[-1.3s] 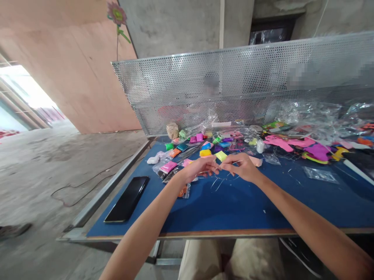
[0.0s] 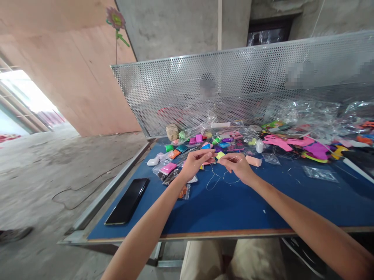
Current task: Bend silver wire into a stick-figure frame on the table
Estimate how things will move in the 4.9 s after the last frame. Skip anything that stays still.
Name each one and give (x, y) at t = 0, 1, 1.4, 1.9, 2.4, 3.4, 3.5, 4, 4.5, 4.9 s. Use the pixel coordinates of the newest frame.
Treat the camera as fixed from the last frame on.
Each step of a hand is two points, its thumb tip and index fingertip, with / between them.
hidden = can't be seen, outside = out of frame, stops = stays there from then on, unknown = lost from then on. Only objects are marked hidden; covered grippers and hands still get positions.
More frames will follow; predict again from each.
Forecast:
left hand: (211, 154)/(216, 152) (218, 164)/(218, 163) (217, 162)/(217, 162) (215, 163)/(218, 163) (211, 170)/(216, 167) (214, 157)/(216, 167) (214, 157)/(217, 168) (217, 165)/(218, 172) (219, 172)/(218, 171) (220, 170)/(218, 170)
right hand: (220, 160)/(219, 164) (219, 162)/(218, 166) (219, 160)/(219, 164) (219, 161)/(219, 165) (220, 166)/(218, 167) (220, 164)/(219, 167) (220, 165)/(219, 168) (220, 166)/(221, 170) (221, 165)/(223, 170) (221, 163)/(225, 169)

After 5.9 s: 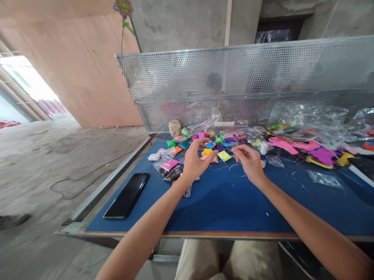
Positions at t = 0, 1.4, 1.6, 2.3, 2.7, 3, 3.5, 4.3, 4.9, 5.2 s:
left hand: (217, 152)/(211, 142) (223, 162)/(222, 161) (222, 162)/(221, 161) (221, 159)/(220, 160) (219, 160)/(220, 160) (221, 162)/(222, 159) (221, 161)/(221, 158) (222, 160)/(219, 149) (222, 160)/(221, 159) (221, 159)/(220, 159)
right hand: (235, 150)/(232, 153) (231, 161)/(227, 160) (232, 161)/(226, 160) (232, 156)/(226, 157) (228, 157)/(224, 158) (229, 157)/(226, 157) (225, 159)/(222, 158) (229, 157)/(228, 162) (227, 160)/(225, 163) (227, 160)/(226, 164)

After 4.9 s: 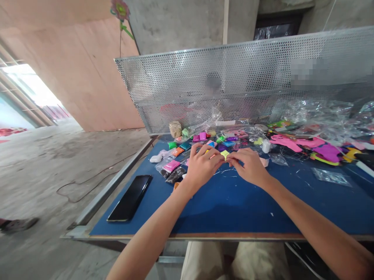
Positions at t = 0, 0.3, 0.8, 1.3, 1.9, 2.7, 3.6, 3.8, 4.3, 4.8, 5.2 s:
thin silver wire: (227, 168) (227, 169) (229, 165) (222, 169) (218, 183) (226, 167) (226, 170) (225, 168) (224, 170) (227, 165) (228, 165)
left hand: (223, 160)/(222, 159) (222, 159)/(222, 160) (226, 160)/(222, 146) (223, 162)/(225, 165) (224, 163)/(226, 165) (225, 160)/(227, 160) (224, 161)/(225, 159) (224, 159)/(224, 159) (224, 162)/(224, 161) stops
right hand: (229, 160)/(227, 163) (228, 160)/(228, 164) (231, 157)/(229, 158) (231, 162)/(229, 166) (225, 167)/(227, 175) (228, 158)/(226, 161) (226, 159)/(228, 170) (227, 158)/(228, 168) (226, 160)/(228, 172) (229, 158)/(225, 159) (230, 158)/(227, 159)

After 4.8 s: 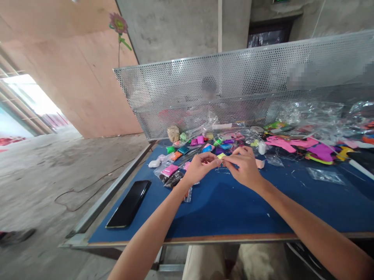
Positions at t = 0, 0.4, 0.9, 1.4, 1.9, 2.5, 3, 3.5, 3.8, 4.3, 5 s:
thin silver wire: (223, 168) (224, 167) (222, 174) (222, 174) (224, 165) (223, 169) (218, 177) (215, 183) (217, 194) (223, 164) (221, 164)
left hand: (221, 162)/(221, 163) (223, 165)/(221, 165) (216, 169)/(219, 169) (219, 167)/(220, 169) (222, 161)/(221, 162) (221, 164)/(222, 161) (209, 154)/(221, 167) (219, 166)/(220, 167) (221, 171)/(223, 170) (195, 145)/(200, 143) (218, 164)/(220, 162)
right hand: (225, 161)/(221, 162) (226, 161)/(223, 162) (224, 164)/(225, 173) (223, 166)/(227, 177) (227, 161)/(223, 161) (224, 162)/(221, 163) (226, 165)/(226, 173) (223, 168)/(225, 178) (222, 173)/(224, 181) (229, 158)/(227, 159) (225, 164)/(219, 162)

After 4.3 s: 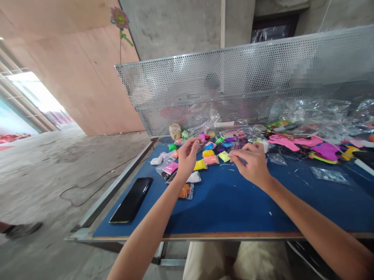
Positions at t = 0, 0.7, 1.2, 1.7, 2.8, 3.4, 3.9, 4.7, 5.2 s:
left hand: (197, 143)/(202, 141) (220, 162)/(222, 160) (220, 163)/(222, 162) (220, 164)/(220, 167) (226, 161)/(227, 162) (222, 162)/(221, 162) (228, 165)/(221, 158) (227, 166)/(220, 166) (222, 167)/(220, 168)
right hand: (231, 156)/(229, 157) (227, 162)/(221, 160) (226, 161)/(222, 161) (225, 162)/(224, 165) (230, 156)/(228, 156) (232, 156)/(229, 156) (229, 158)/(228, 159) (230, 165)/(224, 164) (229, 167)/(225, 165)

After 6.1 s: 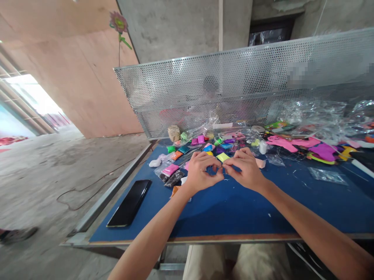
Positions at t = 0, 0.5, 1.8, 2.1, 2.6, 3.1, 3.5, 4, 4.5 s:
left hand: (218, 170)/(220, 171) (220, 169)/(222, 169) (217, 161)/(220, 163) (217, 161)/(218, 164) (218, 162)/(221, 161) (216, 166)/(223, 164) (220, 167)/(223, 163) (221, 164)/(219, 163) (219, 164)/(220, 163)

